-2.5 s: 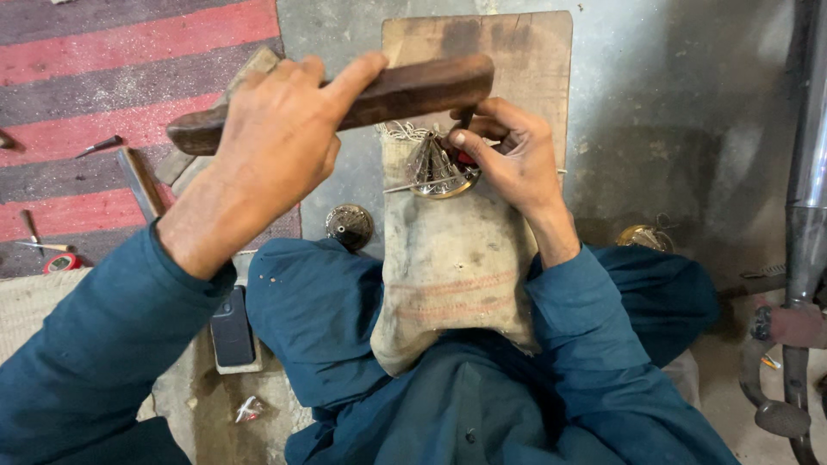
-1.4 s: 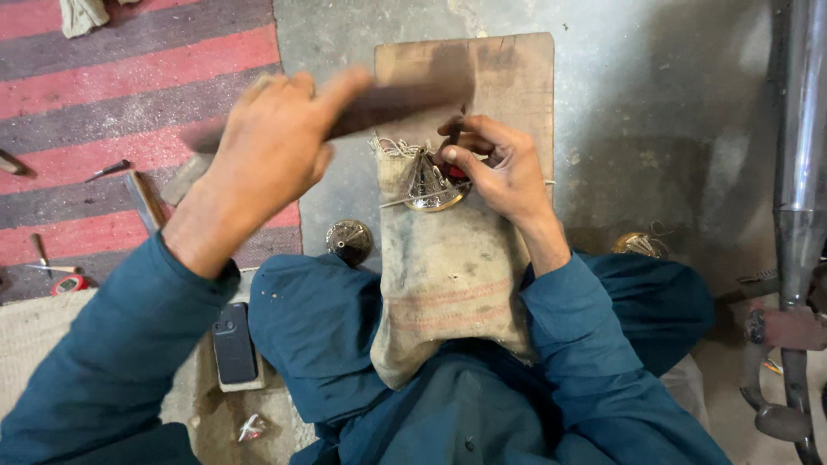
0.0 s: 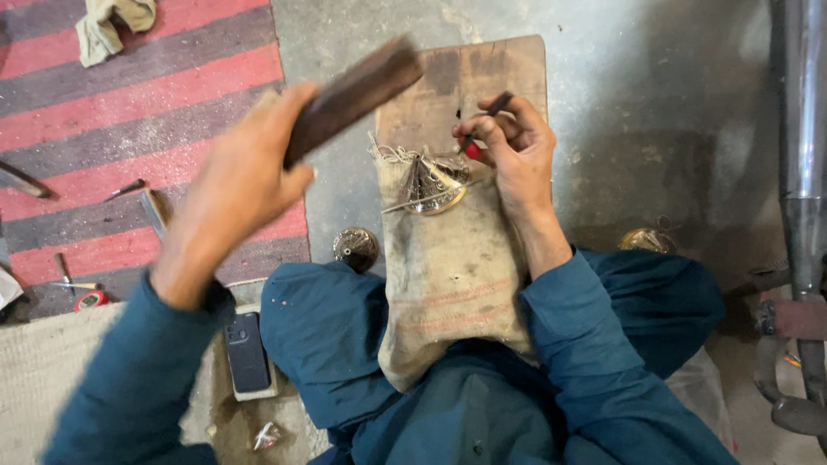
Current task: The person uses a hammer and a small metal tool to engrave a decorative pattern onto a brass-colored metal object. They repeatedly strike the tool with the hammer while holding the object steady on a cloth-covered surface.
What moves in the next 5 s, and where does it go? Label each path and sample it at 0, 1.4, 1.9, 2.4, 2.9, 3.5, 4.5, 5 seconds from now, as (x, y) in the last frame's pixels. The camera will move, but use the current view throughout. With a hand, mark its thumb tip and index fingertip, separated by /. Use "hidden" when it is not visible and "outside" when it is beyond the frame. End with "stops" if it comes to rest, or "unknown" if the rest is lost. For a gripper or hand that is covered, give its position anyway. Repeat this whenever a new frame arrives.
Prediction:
dark wooden mallet stick: (310, 127) (380, 267) (369, 290) (340, 188) (334, 162) (337, 149) (329, 142) (342, 136)
small metal engraving chisel: (485, 119) (516, 132) (479, 152) (478, 149) (469, 151) (473, 149) stops
engraved brass cone: (432, 187) (445, 177) (433, 184) stops
left hand: (295, 172)/(302, 109) (450, 206)/(432, 128) (387, 304)/(376, 263) (353, 220)/(340, 155) (331, 170)/(363, 103) (326, 158)/(357, 98) (327, 140)/(366, 94) (334, 151)/(373, 90)
right hand: (477, 123)/(479, 108) (510, 142)/(513, 122) (475, 159)/(474, 133) (478, 156)/(479, 135) (467, 161)/(474, 143) (465, 159)/(471, 138) (468, 159)/(469, 137) (471, 154)/(475, 132)

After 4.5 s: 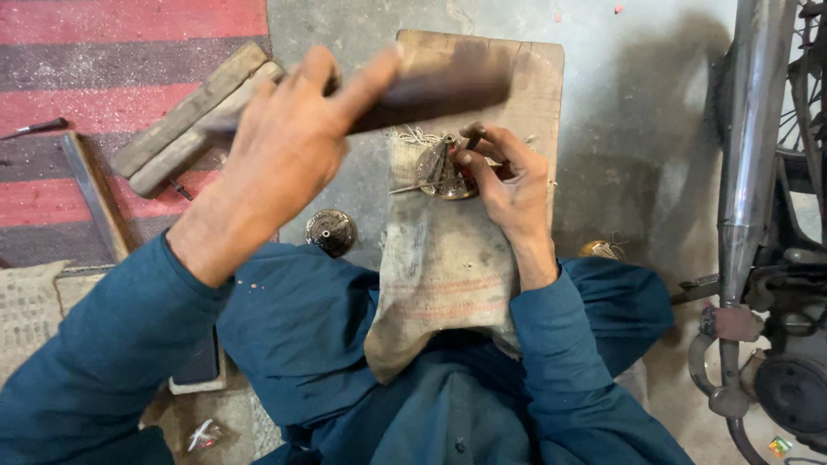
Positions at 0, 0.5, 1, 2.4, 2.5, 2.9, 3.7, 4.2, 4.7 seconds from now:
dark wooden mallet stick: (359, 106) (374, 102) (333, 112) (372, 98) (345, 103) (344, 101) (339, 97) (351, 71) (308, 215)
small metal engraving chisel: (469, 145) (473, 141) (468, 140) (477, 137) (476, 142) (473, 142) (468, 137) (465, 133) (507, 122)
left hand: (338, 107)/(396, 65) (343, 121)/(404, 62) (336, 112)/(394, 53) (358, 119)/(402, 51) (355, 107)/(406, 49) (350, 103)/(397, 50) (333, 103)/(392, 44) (341, 95)/(406, 21) (312, 241)/(322, 174)
right hand: (465, 155)/(469, 133) (469, 149)/(476, 129) (466, 149)/(468, 125) (472, 149)/(478, 126) (471, 149)/(477, 125) (470, 149)/(475, 125) (465, 147)/(465, 124) (459, 145)/(460, 123) (508, 118)/(511, 97)

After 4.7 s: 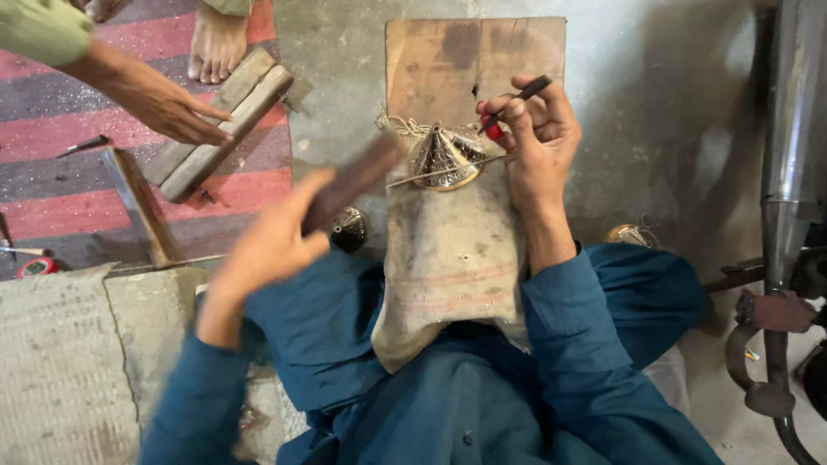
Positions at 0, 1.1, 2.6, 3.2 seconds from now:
dark wooden mallet stick: (317, 213) (382, 243) (339, 207) (329, 139)
small metal engraving chisel: (513, 105) (567, 126) (479, 120) (472, 124)
engraved brass cone: (443, 159) (467, 151) (455, 150) (455, 150)
left hand: (324, 238)/(330, 171) (482, 188)/(482, 122) (356, 229)/(339, 175) (322, 139)/(361, 72)
right hand: (513, 101)/(517, 78) (557, 130)/(572, 105) (475, 128)/(478, 103) (466, 126)/(473, 101)

